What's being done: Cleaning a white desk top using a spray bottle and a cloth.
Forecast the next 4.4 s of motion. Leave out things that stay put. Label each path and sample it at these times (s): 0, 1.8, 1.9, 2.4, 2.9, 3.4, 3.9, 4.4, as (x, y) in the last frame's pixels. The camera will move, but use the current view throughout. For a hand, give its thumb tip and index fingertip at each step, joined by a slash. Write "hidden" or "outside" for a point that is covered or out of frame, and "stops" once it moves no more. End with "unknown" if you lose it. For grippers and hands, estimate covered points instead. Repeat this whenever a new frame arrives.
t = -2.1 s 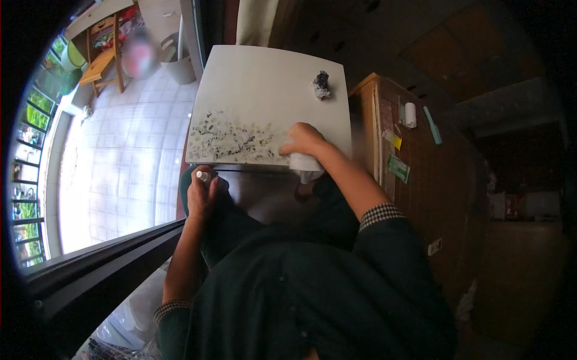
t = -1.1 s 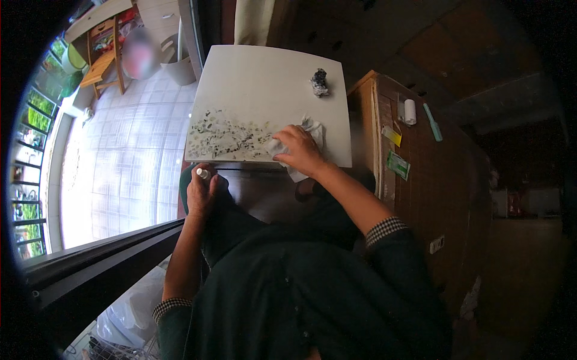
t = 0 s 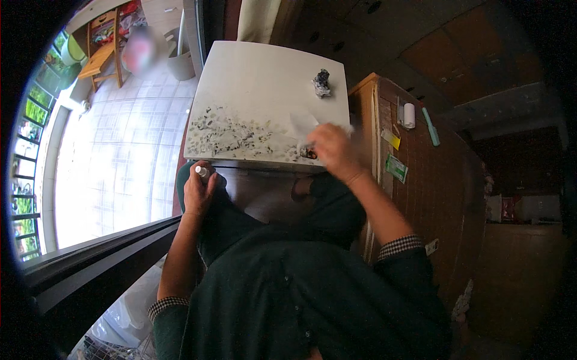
white cloth: (307, 132) (310, 149) (299, 140) (288, 140) (293, 139) stops
small spray bottle: (204, 173) (202, 176) (205, 176) (205, 177) (225, 168) (227, 157) (224, 152) (229, 149)
left hand: (214, 175)/(204, 163) (212, 177)/(203, 165) (214, 177)/(204, 165) (215, 177)/(204, 167) (237, 175)/(222, 147) (233, 160)/(231, 137) (229, 154)/(228, 131) (236, 154)/(237, 131)
right hand: (318, 147)/(312, 139) (280, 181)/(274, 143) (268, 173)/(264, 133) (264, 181)/(256, 142) (272, 169)/(264, 140) (274, 163)/(264, 143) unknown

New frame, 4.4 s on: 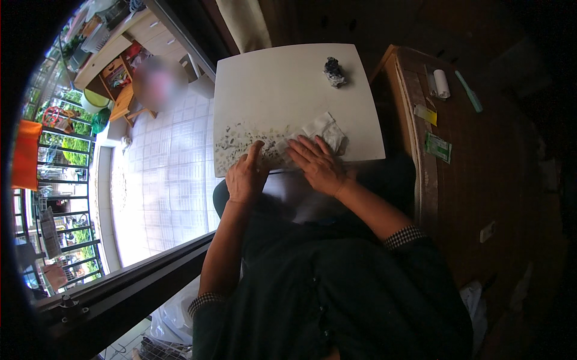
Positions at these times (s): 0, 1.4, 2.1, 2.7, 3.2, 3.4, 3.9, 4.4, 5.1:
white cloth: (321, 137) (299, 141) (301, 141) (296, 144) (298, 149) (298, 147) (300, 142) (298, 140) (296, 151)
small spray bottle: (257, 161) (242, 194) stops
left hand: (265, 164)/(260, 142) (255, 195)/(242, 183) stops
right hand: (306, 165)/(290, 150) (289, 179)/(271, 148) (287, 180)/(272, 147) (283, 182)/(269, 146) (287, 186)/(272, 150) unknown

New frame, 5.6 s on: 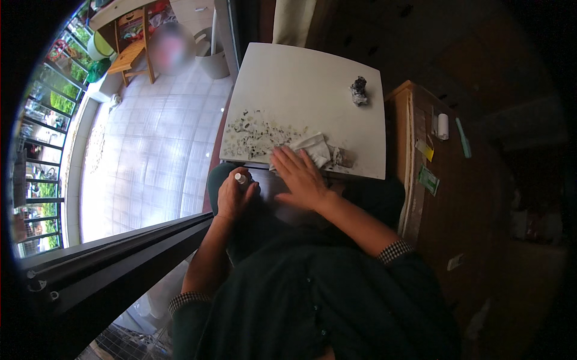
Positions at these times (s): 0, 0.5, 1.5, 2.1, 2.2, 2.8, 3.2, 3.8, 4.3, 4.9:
white cloth: (305, 153) (291, 148) (296, 147) (296, 144) (290, 136) (296, 136) (318, 151) (315, 146) (303, 149) (306, 150)
right hand: (278, 194)/(273, 155) (274, 187)/(263, 151) (277, 183)/(268, 145) (277, 180)/(271, 138) (268, 173)/(267, 129) (270, 172)/(272, 130) (305, 172)/(295, 151) (338, 124)/(323, 121) (284, 173)/(282, 148) (288, 189)/(284, 154)

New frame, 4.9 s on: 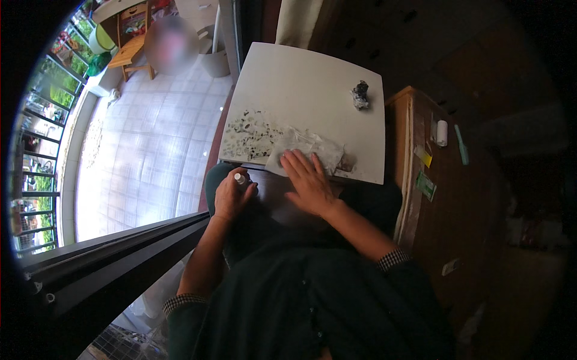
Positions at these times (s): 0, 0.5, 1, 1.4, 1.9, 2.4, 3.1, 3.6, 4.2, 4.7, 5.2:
white cloth: (305, 152) (305, 150) (304, 149) (297, 149) (296, 143) (299, 148) (302, 154) (302, 162) (285, 146) (295, 163) (275, 152)

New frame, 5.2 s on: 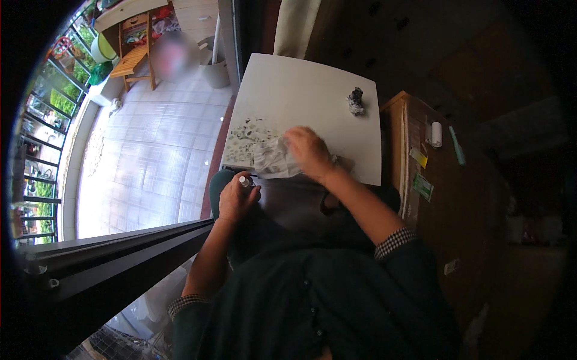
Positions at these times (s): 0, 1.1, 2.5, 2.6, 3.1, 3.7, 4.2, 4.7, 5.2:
white cloth: (277, 157) (318, 163) (317, 161) (318, 160) (292, 151) (277, 151) (273, 147) (282, 148) (280, 152)
small spray bottle: (247, 184) (248, 179) (255, 168) (249, 167) (236, 185) (242, 182) stops
left hand: (258, 188)/(248, 174) (261, 185)/(246, 163) (262, 171)/(257, 148) (258, 175)/(247, 152) (247, 185)/(231, 166) (254, 184)/(239, 168) (256, 182)/(239, 158) unknown
right hand: (290, 146)/(285, 133) (311, 179)/(314, 172) (311, 181)/(310, 172) (304, 181)/(302, 167) (285, 179)/(278, 165) (274, 182)/(268, 160) (269, 181)/(263, 158) (277, 183)/(270, 159) (279, 183)/(272, 161)

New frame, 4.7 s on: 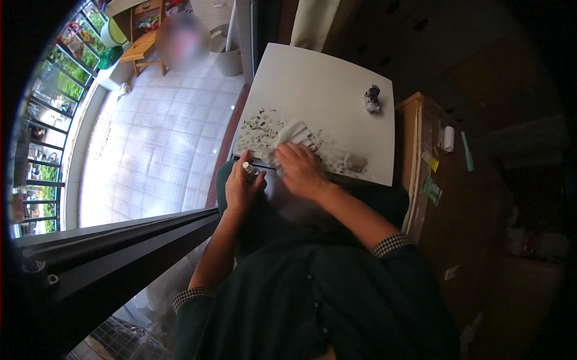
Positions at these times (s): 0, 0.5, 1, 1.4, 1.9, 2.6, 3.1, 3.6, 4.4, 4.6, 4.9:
white cloth: (292, 142) (290, 146) (294, 147) (284, 139) (343, 158) (355, 161) (300, 141) (364, 165) (353, 162) (331, 152) (338, 155)
right hand: (285, 177)/(279, 153) (287, 177)/(281, 155) (292, 178)/(286, 156) (278, 169)/(272, 150) (330, 181)/(328, 161) (346, 182)/(343, 167) (289, 172)/(284, 153) (351, 186)/(352, 168) (339, 185)/(337, 170) (319, 179)/(317, 161) (330, 182)/(324, 165)

